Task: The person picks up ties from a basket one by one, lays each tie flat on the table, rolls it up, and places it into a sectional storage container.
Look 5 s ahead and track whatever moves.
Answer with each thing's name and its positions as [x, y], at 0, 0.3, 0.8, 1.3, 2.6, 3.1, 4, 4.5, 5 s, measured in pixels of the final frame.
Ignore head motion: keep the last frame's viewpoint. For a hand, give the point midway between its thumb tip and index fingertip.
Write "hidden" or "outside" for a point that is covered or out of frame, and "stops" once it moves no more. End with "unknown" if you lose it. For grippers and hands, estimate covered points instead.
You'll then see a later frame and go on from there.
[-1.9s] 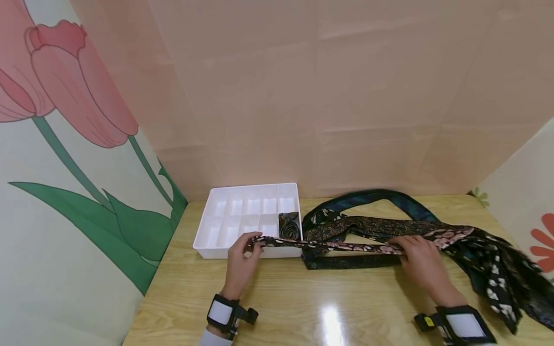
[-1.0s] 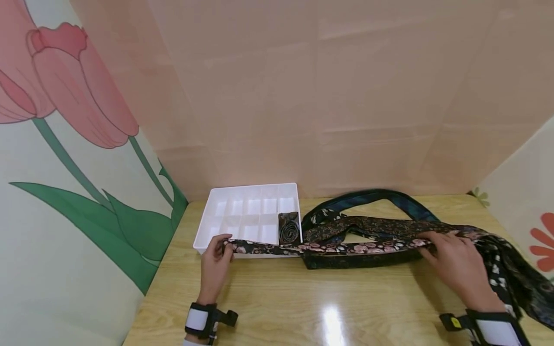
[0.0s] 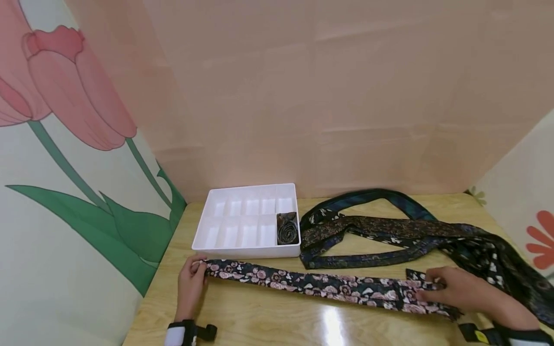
black tie with pink flowers: [336, 286] [338, 291] [339, 292] [342, 289] [335, 287] [332, 288] [362, 290] [366, 292] [368, 292]
left hand: [219, 260] [220, 261] [215, 264] [211, 268] [228, 273] [228, 276] [241, 275] [258, 276] [254, 282]
right hand: [433, 290] [438, 294] [454, 298] unknown

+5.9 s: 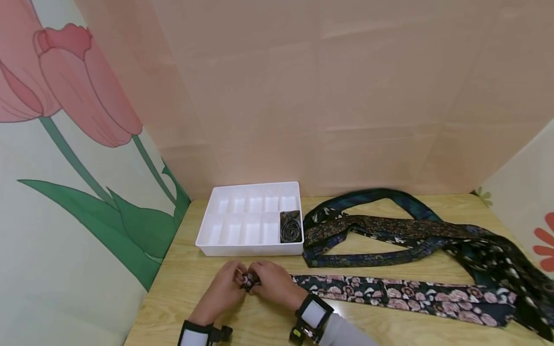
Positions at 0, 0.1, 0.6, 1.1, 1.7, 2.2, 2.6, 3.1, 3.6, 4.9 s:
left hand: [257, 282] [258, 283] [265, 284] [269, 285] [278, 289] [282, 290] [285, 289] [289, 291] [291, 290] [300, 297]
right hand: [264, 283] [264, 283] [265, 281] [272, 285] [279, 288] [283, 289] [289, 288] [292, 291] [299, 293] [302, 298]

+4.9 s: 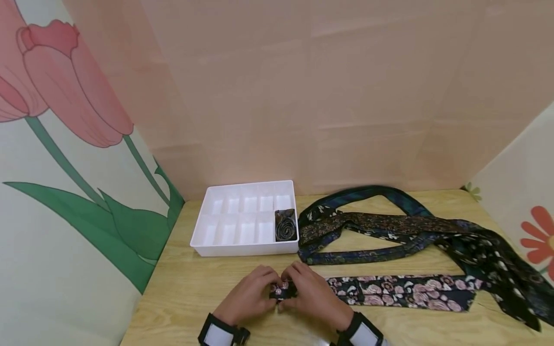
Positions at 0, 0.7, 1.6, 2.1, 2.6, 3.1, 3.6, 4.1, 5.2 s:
black tie with pink flowers: [368, 291] [363, 290] [359, 289] [355, 288] [295, 294] [298, 292] [297, 293] [297, 292] [301, 295]
left hand: [295, 293] [295, 292] [302, 292] [303, 294] [307, 295] [309, 294] [309, 294] [309, 293] [316, 296]
right hand: [296, 294] [297, 293] [306, 294] [308, 295] [307, 296] [312, 294] stops

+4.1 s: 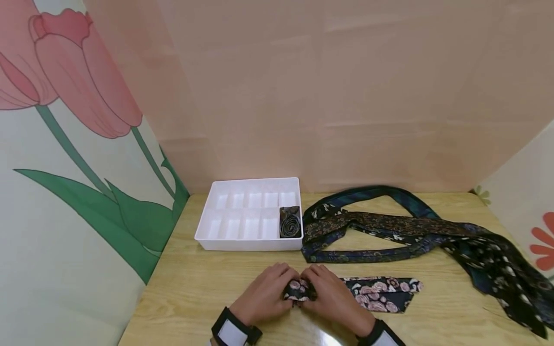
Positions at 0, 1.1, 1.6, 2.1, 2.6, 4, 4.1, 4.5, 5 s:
black tie with pink flowers: [299, 289] [304, 292] [307, 292] [307, 296] [311, 295] [314, 300] [314, 301] [315, 300] [319, 289]
left hand: [312, 291] [319, 294] [321, 294] [321, 298] [324, 294] [331, 300] [332, 300] [333, 298] [327, 288]
right hand: [315, 293] [318, 293] [320, 292] [321, 296] [325, 294] [329, 296] [329, 296] [331, 295] [338, 289]

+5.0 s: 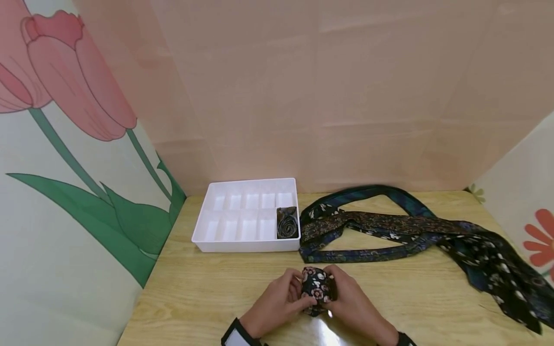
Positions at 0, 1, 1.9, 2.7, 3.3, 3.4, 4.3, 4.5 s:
black tie with pink flowers: [317, 289] [307, 281] [300, 281] [301, 281] [269, 241] [265, 233] [263, 217] [267, 219]
left hand: [324, 288] [322, 271] [321, 279] [319, 279] [288, 238] [284, 230] [278, 216] [281, 218]
right hand: [335, 289] [326, 284] [332, 275] [326, 274] [317, 231] [315, 229] stops

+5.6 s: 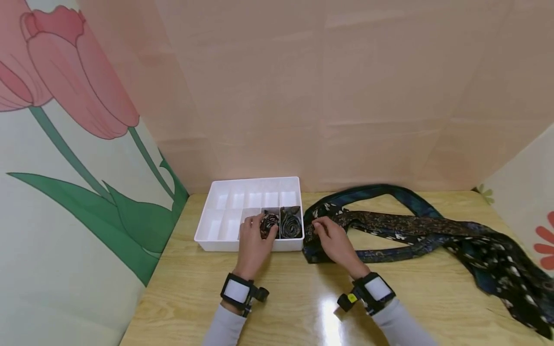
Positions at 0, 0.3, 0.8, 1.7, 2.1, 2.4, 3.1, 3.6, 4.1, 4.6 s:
dark brown patterned tie: [392, 223] [392, 223] [393, 225] [393, 248] [394, 245] [373, 245] [361, 248] [350, 243] [346, 269] [344, 285]
left hand: [284, 220] [280, 232] [299, 251] [317, 247] [301, 243] [282, 236] [253, 235] [232, 233] [220, 240] [226, 252]
right hand: [328, 225] [334, 229] [337, 232] [333, 253] [364, 250] [391, 244] [430, 241] [444, 233] [439, 264] [445, 288]

